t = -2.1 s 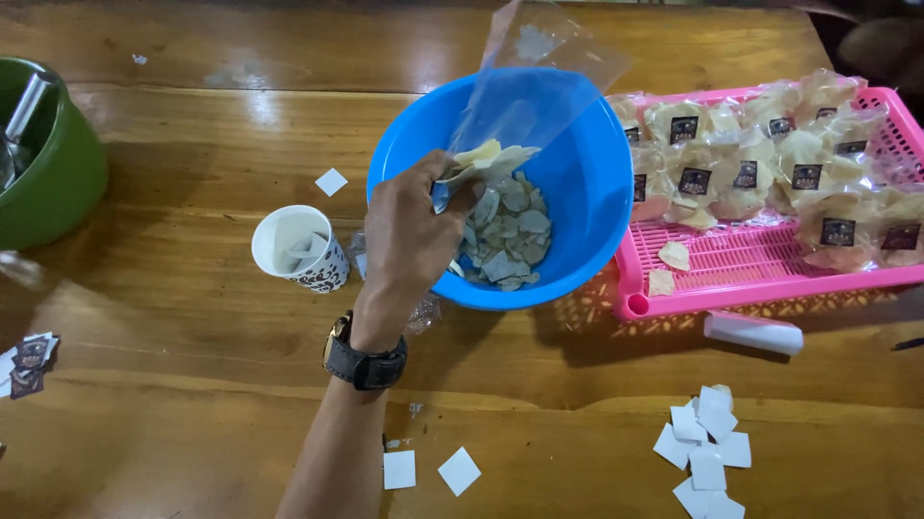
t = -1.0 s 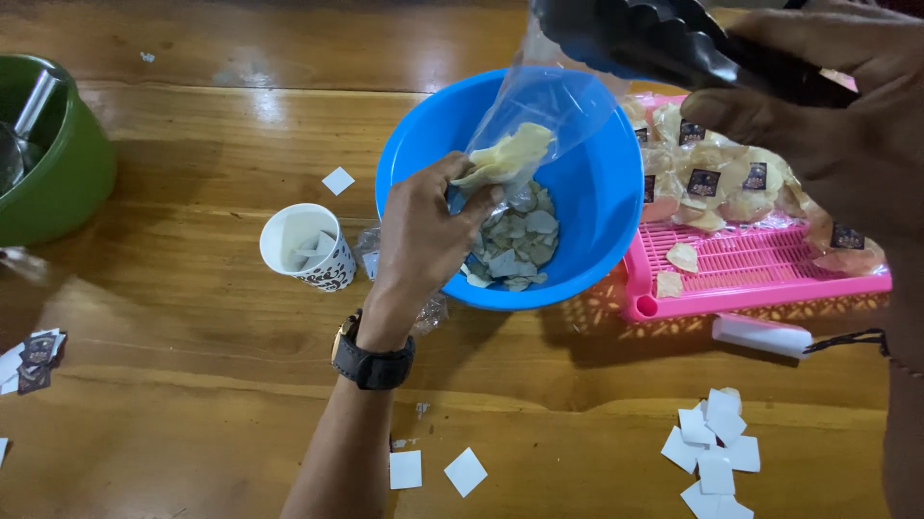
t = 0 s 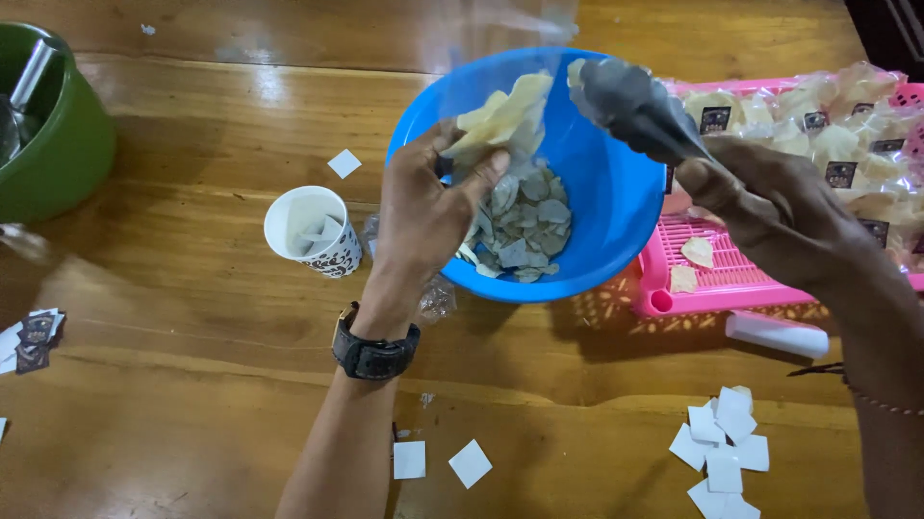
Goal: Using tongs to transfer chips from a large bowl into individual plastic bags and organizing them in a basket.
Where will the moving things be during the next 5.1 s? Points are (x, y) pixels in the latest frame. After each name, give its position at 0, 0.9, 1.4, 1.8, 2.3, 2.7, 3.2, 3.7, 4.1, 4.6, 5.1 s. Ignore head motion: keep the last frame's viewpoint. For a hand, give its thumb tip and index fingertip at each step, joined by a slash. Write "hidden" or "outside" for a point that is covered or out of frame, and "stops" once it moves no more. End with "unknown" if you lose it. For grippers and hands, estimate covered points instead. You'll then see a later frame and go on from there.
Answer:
clear plastic bag of chips: (504, 98) (512, 101) (516, 106) (519, 99) (541, 99) (541, 105) (547, 107) (549, 108) (546, 107) (544, 110) (535, 100)
metal tongs: (664, 127) (619, 131) (603, 147) (648, 169) (757, 159) (847, 4) (874, 12) (903, 11) (823, 19) (776, 40) outside
left hand: (510, 157)/(506, 123) (506, 158)/(490, 131) (510, 158)/(507, 128) (507, 158)/(498, 130) (511, 165)/(502, 156) (514, 171)/(507, 155) (518, 176)/(507, 158) (519, 179)/(506, 160) (518, 180)/(505, 163) (520, 180)/(508, 155) (540, 186)/(536, 145)
right hand: (693, 172)/(703, 199) (607, 152)/(586, 146) (585, 169)/(563, 148) (633, 198)/(622, 161) (819, 207)/(827, 154) (888, 120)/(866, 98) (844, 66)/(837, 33) (862, 44)/(867, 16) (841, 92)/(840, 45) (791, 92)/(818, 15) (824, 6)/outside

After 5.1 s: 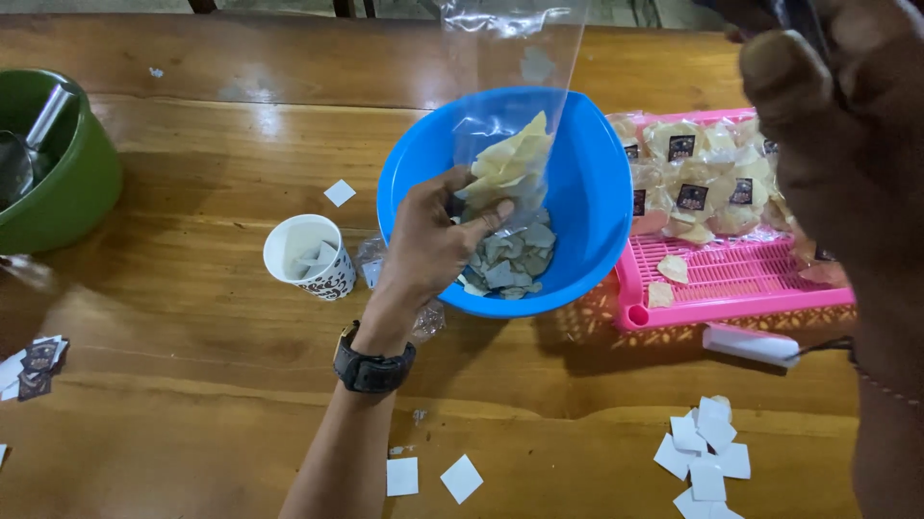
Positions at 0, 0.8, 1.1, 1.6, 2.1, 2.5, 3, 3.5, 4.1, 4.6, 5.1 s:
clear plastic bag of chips: (510, 130) (517, 142) (523, 144) (474, 117) (453, 114) (461, 119) (476, 128) (478, 133) (495, 131) (516, 136) (520, 138)
metal tongs: (794, 26) (655, 47) (666, 55) (720, 94) (615, 175) (601, 181) (559, 168) (590, 170) (706, 74) (702, 29) (687, 67)
left hand: (516, 205)/(513, 170) (536, 218)/(533, 179) (534, 206)/(530, 174) (496, 175)/(483, 139) (475, 163)/(453, 126) (479, 169)/(465, 131) (489, 177)/(470, 139) (492, 188)/(478, 150) (500, 196)/(490, 146) (510, 206)/(501, 155) (511, 205)/(503, 155)
right hand: (731, 55)/(707, 21) (544, 46)/(563, 57) (566, 53)/(587, 84) (731, 139)/(726, 147) (610, 213)/(649, 172) (570, 228)/(581, 153) (533, 185)/(543, 153) (585, 193)/(600, 163) (713, 95)/(732, 91) (717, 62)/(737, 56) (676, 97)/(721, 108)

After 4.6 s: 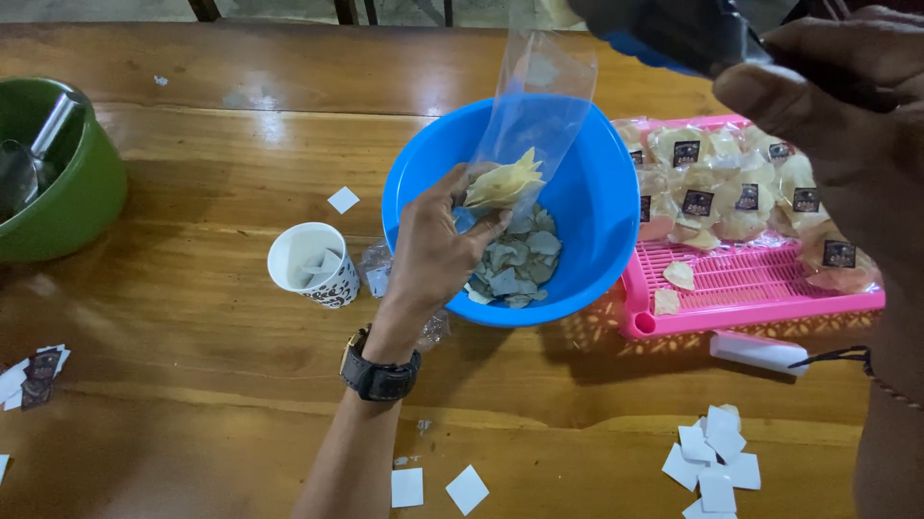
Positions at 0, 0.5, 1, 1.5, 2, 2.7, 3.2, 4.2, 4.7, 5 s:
clear plastic bag of chips: (521, 147) (525, 149) (516, 149) (524, 152) (528, 169) (548, 184) (546, 193) (517, 187) (440, 161) (442, 161)
metal tongs: (707, 40) (694, 78) (682, 73) (715, 49) (537, 49) (627, 59) (780, 68) (799, 97) (689, 202) (595, 171)
left hand: (515, 216)/(507, 165) (516, 215)/(508, 165) (513, 216)/(504, 164) (521, 219)/(511, 171) (523, 226)/(519, 177) (536, 242)/(532, 201) (528, 257)/(524, 211) (506, 249)/(504, 206) (453, 221)/(433, 182) (450, 219)/(434, 182)
right hand: (723, 73)/(743, 66) (683, 108)/(728, 119) (689, 99)/(715, 80) (625, 123)/(684, 96) (546, 97)/(605, 83) (609, 117)/(617, 101) (647, 74)/(674, 85) (770, 129)/(719, 109) (642, 252)/(669, 162) (588, 232)/(554, 148)

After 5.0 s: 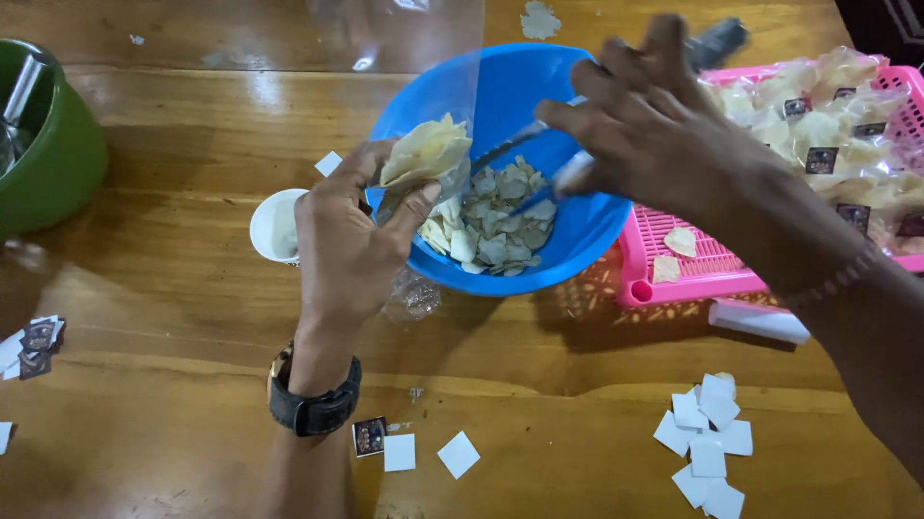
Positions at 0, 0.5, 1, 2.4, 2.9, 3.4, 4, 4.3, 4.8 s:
clear plastic bag of chips: (424, 123) (440, 128) (439, 125) (495, 139) (517, 154) (502, 128) (423, 128) (550, 361) (565, 383)
metal tongs: (592, 133) (526, 153) (544, 166) hidden (627, 79) (745, 67) (812, 63) (601, 152) (544, 188)
left hand: (434, 186)/(418, 146) (445, 194)/(431, 157) (449, 192)/(427, 149) (450, 206)/(449, 162) (496, 212)/(485, 193) (500, 200)/(487, 159) (460, 203)/(436, 149) (543, 429)/(529, 376) (547, 427)/(532, 359)
right hand: (584, 199)/(549, 108) (524, 188)/(504, 141) (543, 204)/(526, 161) unknown

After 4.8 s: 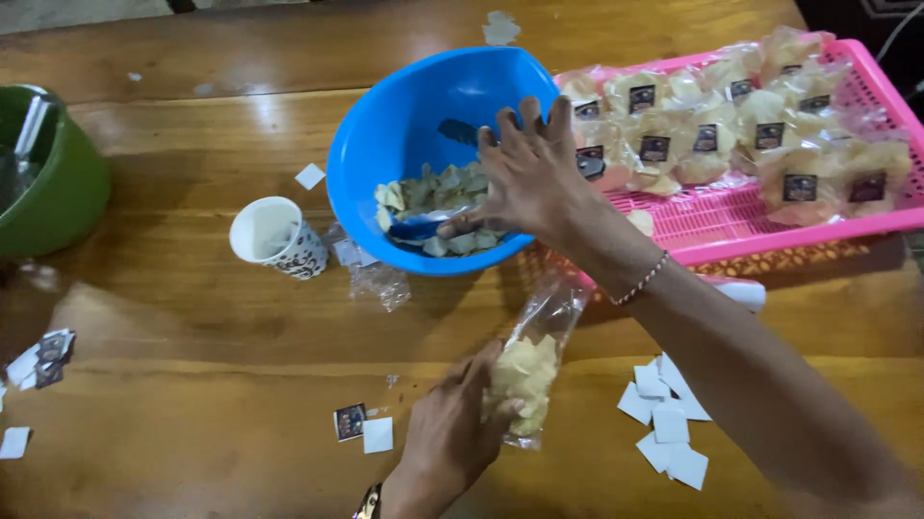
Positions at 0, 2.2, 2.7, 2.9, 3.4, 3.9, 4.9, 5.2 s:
clear plastic bag of chips: (531, 363) (523, 383) (525, 366) (528, 363) (532, 335) (493, 317) (479, 307) (481, 307)
metal tongs: (498, 180) (534, 190) (519, 181) (512, 190) (534, 152) (569, 134) (501, 171) (502, 175)
left hand: (513, 405)/(497, 343) (623, 498)/(586, 490) (522, 397)/(473, 366) (522, 400)/(487, 364) (513, 362)/(498, 344) (509, 355)/(513, 311) (492, 344)/(493, 301) (491, 344)/(492, 299)
right hand: (439, 235)/(480, 127) (496, 224)/(529, 133) (486, 239)/(545, 161) (478, 230)/(530, 162) (539, 178)/(538, 115) (584, 173)/(573, 118) (528, 164)/(514, 162) (528, 156)/(528, 169)

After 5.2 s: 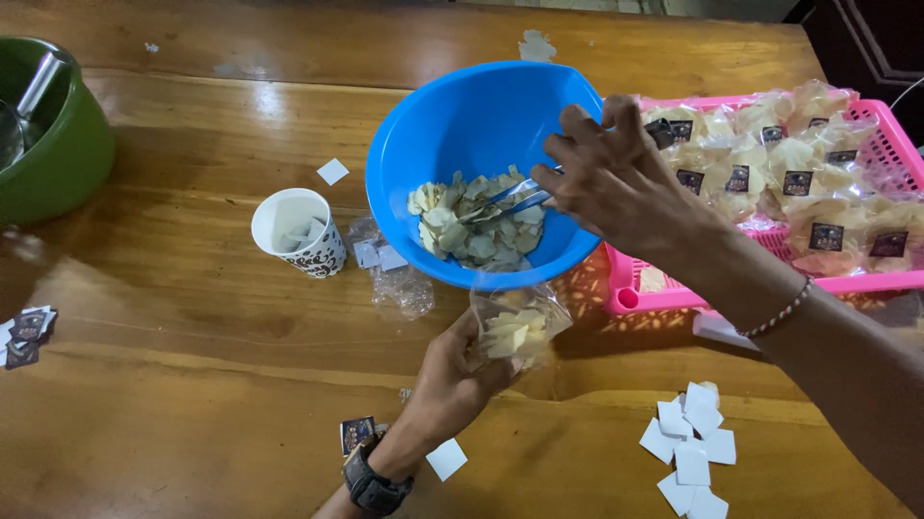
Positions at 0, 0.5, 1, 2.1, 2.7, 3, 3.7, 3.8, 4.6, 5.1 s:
clear plastic bag of chips: (517, 320) (515, 314) (519, 309) (529, 319) (526, 327) (532, 329) (552, 352) (554, 355) (559, 358) (550, 357)
metal tongs: (541, 187) (648, 146) (716, 233) (639, 286) (644, 167) (546, 204) (578, 209) stops
left hand: (521, 360)/(522, 314) (513, 347)/(506, 290) (519, 343)/(502, 288) (537, 356)/(528, 299) (534, 366)/(534, 318) (535, 358)/(506, 348) (544, 362)/(549, 335) (547, 365)/(553, 345) (549, 371)/(556, 361) (544, 364)/(557, 351)
right hand: (568, 172)/(567, 184) (674, 176)/(662, 126) (760, 267)/(738, 202) (671, 314)/(619, 222) (621, 219)/(655, 149) (506, 253)/(585, 210) (573, 348)/(541, 316) (579, 353)/(558, 331) (537, 366)/(531, 348) (560, 346)/(582, 335)

